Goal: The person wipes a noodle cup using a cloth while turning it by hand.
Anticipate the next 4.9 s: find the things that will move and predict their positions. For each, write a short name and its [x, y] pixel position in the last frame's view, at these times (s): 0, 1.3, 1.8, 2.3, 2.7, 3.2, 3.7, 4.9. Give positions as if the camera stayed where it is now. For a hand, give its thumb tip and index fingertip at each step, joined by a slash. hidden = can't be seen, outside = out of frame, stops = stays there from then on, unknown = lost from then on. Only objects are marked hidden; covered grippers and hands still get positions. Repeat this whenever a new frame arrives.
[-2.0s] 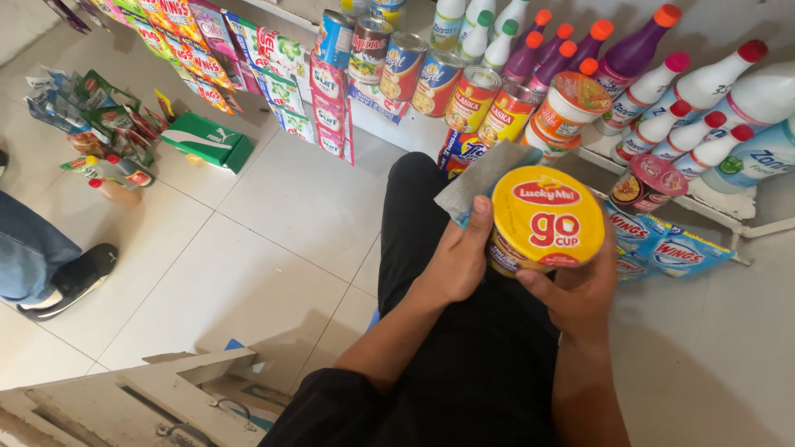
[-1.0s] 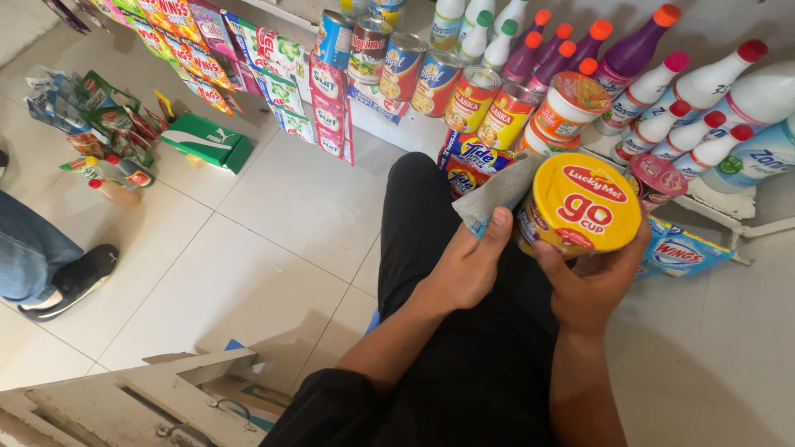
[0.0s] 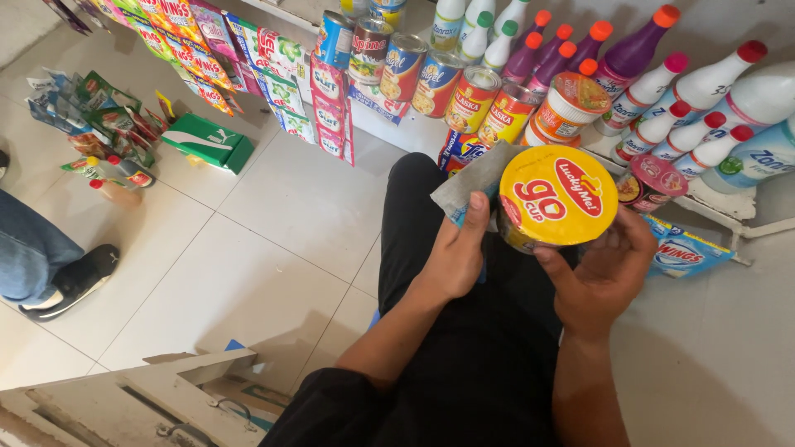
yellow Lucky Me noodle cup: [556, 200] [586, 201] [556, 206] [567, 206] [556, 200] [556, 198] [546, 193] [575, 187]
gray and blue cloth: [471, 185] [496, 198] [474, 191] [483, 195] [474, 189] [471, 189] [464, 185] [486, 187]
left hand: [478, 192]/[506, 173] [510, 211]/[530, 178] [486, 201]/[511, 180] [499, 205]/[519, 179] [487, 198]/[514, 180] [485, 198]/[516, 182] [478, 193]/[507, 179] [490, 201]/[513, 178]
right hand: [540, 250]/[617, 215] [541, 237]/[640, 210] [531, 256]/[609, 205] [526, 244]/[624, 219] [522, 242]/[613, 211] [523, 246]/[620, 208] [515, 237]/[602, 196] [532, 222]/[630, 203]

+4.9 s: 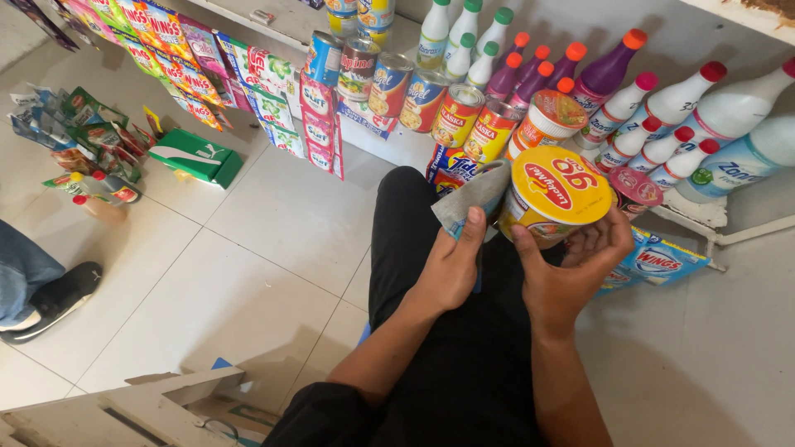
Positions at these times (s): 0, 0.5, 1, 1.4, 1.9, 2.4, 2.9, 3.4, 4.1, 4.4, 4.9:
yellow Lucky Me noodle cup: [555, 195] [560, 195] [561, 193] [561, 191] [547, 198] [541, 203] [532, 207] [527, 210] stops
gray and blue cloth: [471, 196] [474, 197] [474, 197] [475, 196] [463, 197] [460, 197] [455, 195] stops
left hand: [475, 210]/[497, 188] [477, 210]/[498, 189] [478, 210]/[498, 187] [482, 213]/[501, 190] [474, 207]/[494, 184] [472, 204]/[495, 190] [468, 203]/[497, 190] stops
right hand: [516, 229]/[606, 210] [521, 228]/[611, 212] [523, 226]/[611, 210] [523, 226]/[611, 207] [515, 236]/[599, 210] [511, 244]/[596, 215] [507, 248]/[588, 212] [505, 253]/[581, 211] stops

